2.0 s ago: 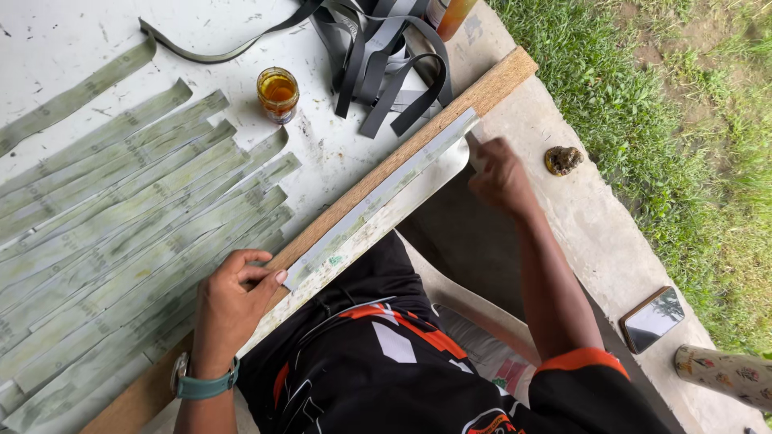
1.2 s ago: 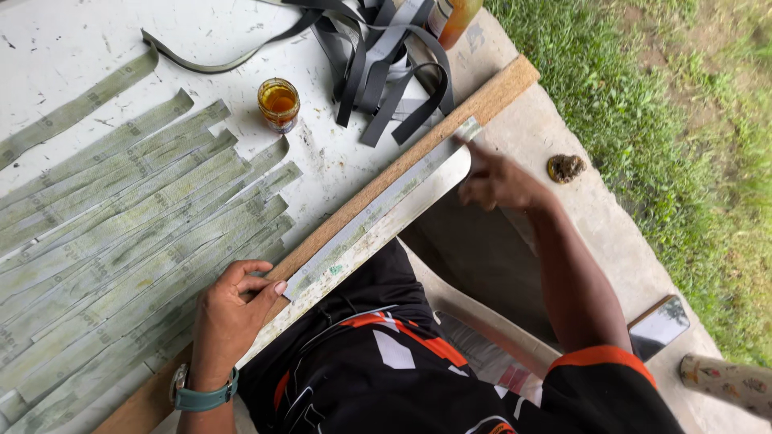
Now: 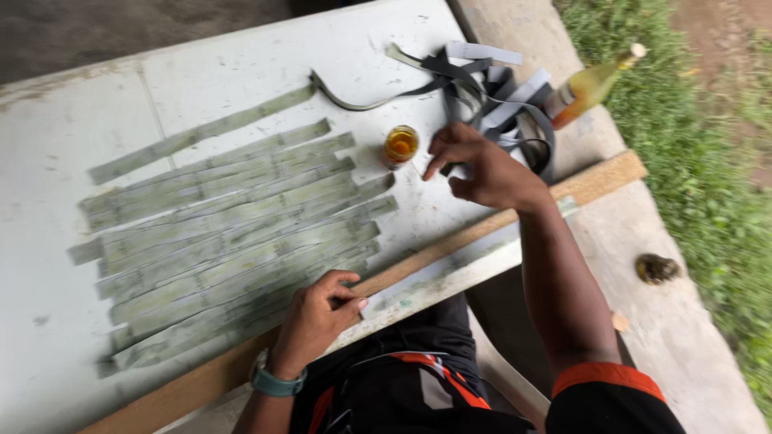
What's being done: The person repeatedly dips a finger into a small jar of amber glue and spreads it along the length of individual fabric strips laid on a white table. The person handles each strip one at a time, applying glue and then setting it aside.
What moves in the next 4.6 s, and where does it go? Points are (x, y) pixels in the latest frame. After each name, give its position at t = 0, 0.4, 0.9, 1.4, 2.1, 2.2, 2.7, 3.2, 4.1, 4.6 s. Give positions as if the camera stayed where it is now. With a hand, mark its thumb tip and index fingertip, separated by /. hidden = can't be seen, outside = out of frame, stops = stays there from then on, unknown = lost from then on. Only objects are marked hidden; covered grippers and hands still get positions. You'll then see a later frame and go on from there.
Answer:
left hand: (364, 299)/(357, 277) (367, 305)/(359, 279) (362, 303)/(351, 283) (366, 298)/(357, 281) (367, 305)/(358, 281) (368, 304)/(358, 281) (366, 304)/(357, 283) (370, 302)/(360, 282) (363, 285)/(352, 270) (358, 278)/(347, 260)
right hand: (467, 189)/(436, 179) (582, 244)/(578, 193) (544, 271)/(539, 216) (503, 281)/(492, 231) (414, 165)/(400, 148) (413, 164)/(401, 148) (538, 268)/(542, 193) (469, 326)/(464, 252) (409, 333)/(376, 288) (418, 158)/(412, 134)

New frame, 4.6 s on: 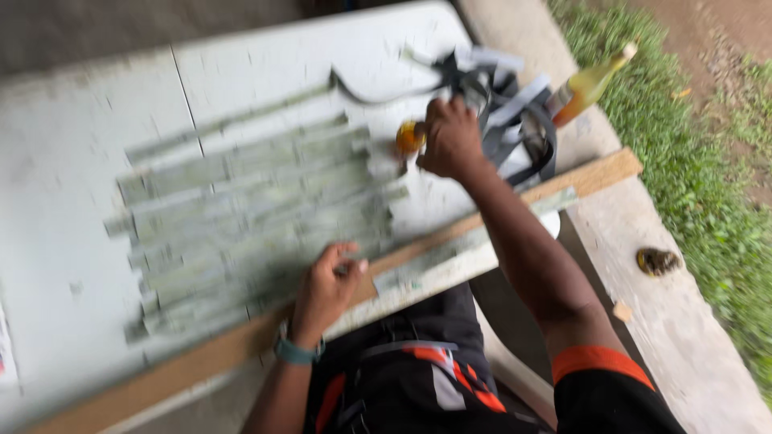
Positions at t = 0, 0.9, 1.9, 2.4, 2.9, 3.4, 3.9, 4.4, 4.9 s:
long grey-green fabric strip: (473, 239) (473, 247) (472, 244) (470, 251) (458, 242) (456, 251) (453, 247) (468, 250) (455, 249)
left hand: (364, 264)/(355, 249) (362, 278)/(351, 262) (376, 300)/(370, 285) (378, 309)/(373, 297) (363, 302)/(358, 292) (364, 293)/(358, 287) (353, 298)/(351, 292) (373, 302)/(365, 295) (365, 302)/(359, 293)
right hand: (425, 159)/(420, 138) (458, 325)/(449, 252) (473, 289)/(461, 248) (501, 281)/(490, 238) (544, 209)/(552, 176) (406, 165)/(407, 148) (431, 165)/(427, 130) (504, 286)/(504, 251) (580, 229)/(565, 192)

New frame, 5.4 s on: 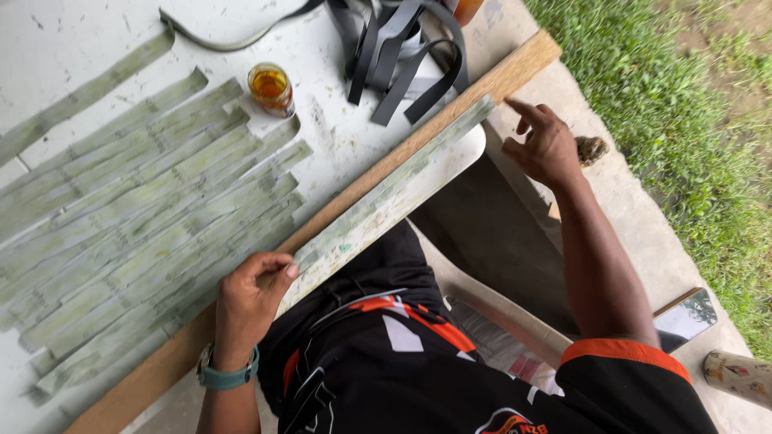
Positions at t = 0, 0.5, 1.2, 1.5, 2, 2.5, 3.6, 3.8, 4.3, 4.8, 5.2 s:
long grey-green fabric strip: (392, 183) (389, 207) (142, 290) (153, 300) (155, 317) (162, 310) stops
long grey-green fabric strip: hidden hidden hidden hidden hidden (359, 21) (443, 163) (393, 188) (410, 178) (403, 198) (387, 198)
left hand: (295, 270)/(289, 263) (301, 270)/(281, 247) outside outside outside outside (344, 243)/(330, 207) (291, 272)/(280, 253) (322, 263)/(313, 249) (316, 282)/(301, 253) (310, 280)/(296, 258)
right hand: (500, 155)/(497, 128) (381, 230)/(325, 166) (273, 216)/(216, 199) (334, 161)/(287, 119) outside outside (557, 73)/(579, 28) (493, 98)/(509, 65) (503, 109)/(544, 59) (391, 107)/(355, 73) (306, 97)/(287, 94)

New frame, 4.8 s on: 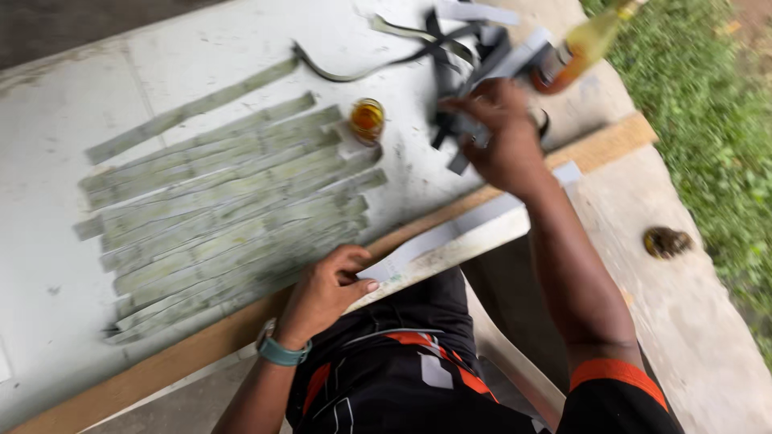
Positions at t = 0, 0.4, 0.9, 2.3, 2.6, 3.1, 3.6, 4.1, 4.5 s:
long grey-green fabric strip: (467, 222) (452, 219) (455, 222) (458, 217) (459, 216) (457, 214) (456, 216) (445, 219) (450, 215)
left hand: (372, 281)/(363, 252) (366, 278)/(358, 255) (366, 268)/(361, 258) (353, 270)/(350, 264) (355, 269)/(351, 263) (358, 266)/(352, 261) (353, 266)/(351, 258) (342, 271)/(338, 261) (343, 268)/(342, 256)
right hand: (474, 139)/(449, 104) (395, 118)/(379, 113) (447, 139)/(407, 129) (475, 293)/(456, 232) (455, 294)/(460, 220) (385, 332)/(376, 267) (403, 274)/(392, 242) (398, 109)/(375, 105) (426, 131)/(382, 122)

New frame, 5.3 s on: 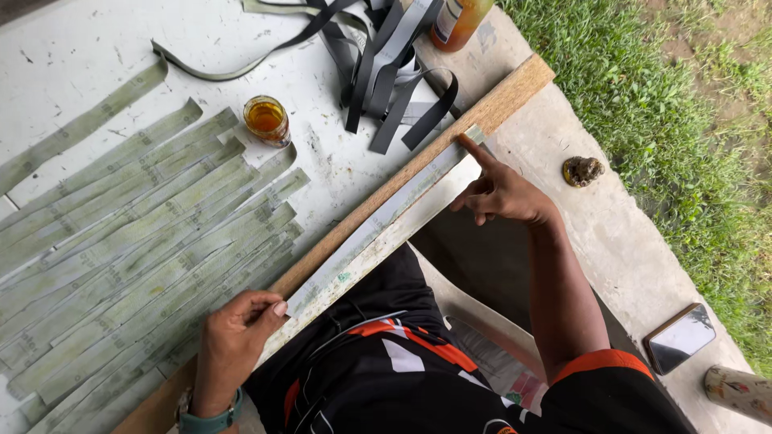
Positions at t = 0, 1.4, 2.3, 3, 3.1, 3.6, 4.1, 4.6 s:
left hand: (284, 306)/(284, 299) (275, 288)/(267, 274) (287, 299)/(276, 288) (288, 313)/(274, 295) (287, 316)/(271, 295) (290, 321)/(283, 306) (284, 310)/(272, 296) (275, 309)/(261, 295)
right hand: (473, 203)/(466, 138) (349, 308)/(297, 276) (274, 120)/(258, 99) (464, 163)/(462, 85) (470, 195)/(465, 124) (422, 245)/(399, 189) (360, 169)/(351, 151) (279, 120)/(265, 111)

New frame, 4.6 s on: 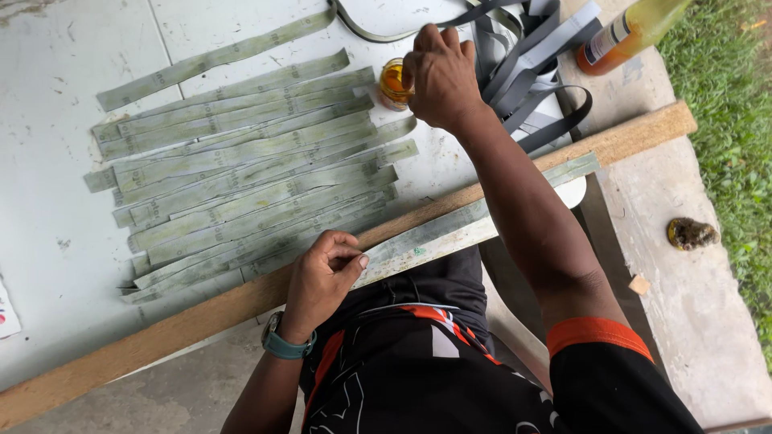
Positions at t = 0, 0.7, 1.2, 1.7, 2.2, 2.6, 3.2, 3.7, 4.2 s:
right hand: (418, 97)/(409, 85) (452, 278)/(442, 221) (455, 266)/(441, 221) (443, 93)/(407, 75) (443, 85)/(398, 80) (518, 214)/(530, 146) (414, 293)/(384, 250) (408, 297)/(381, 264) (532, 224)/(519, 187)

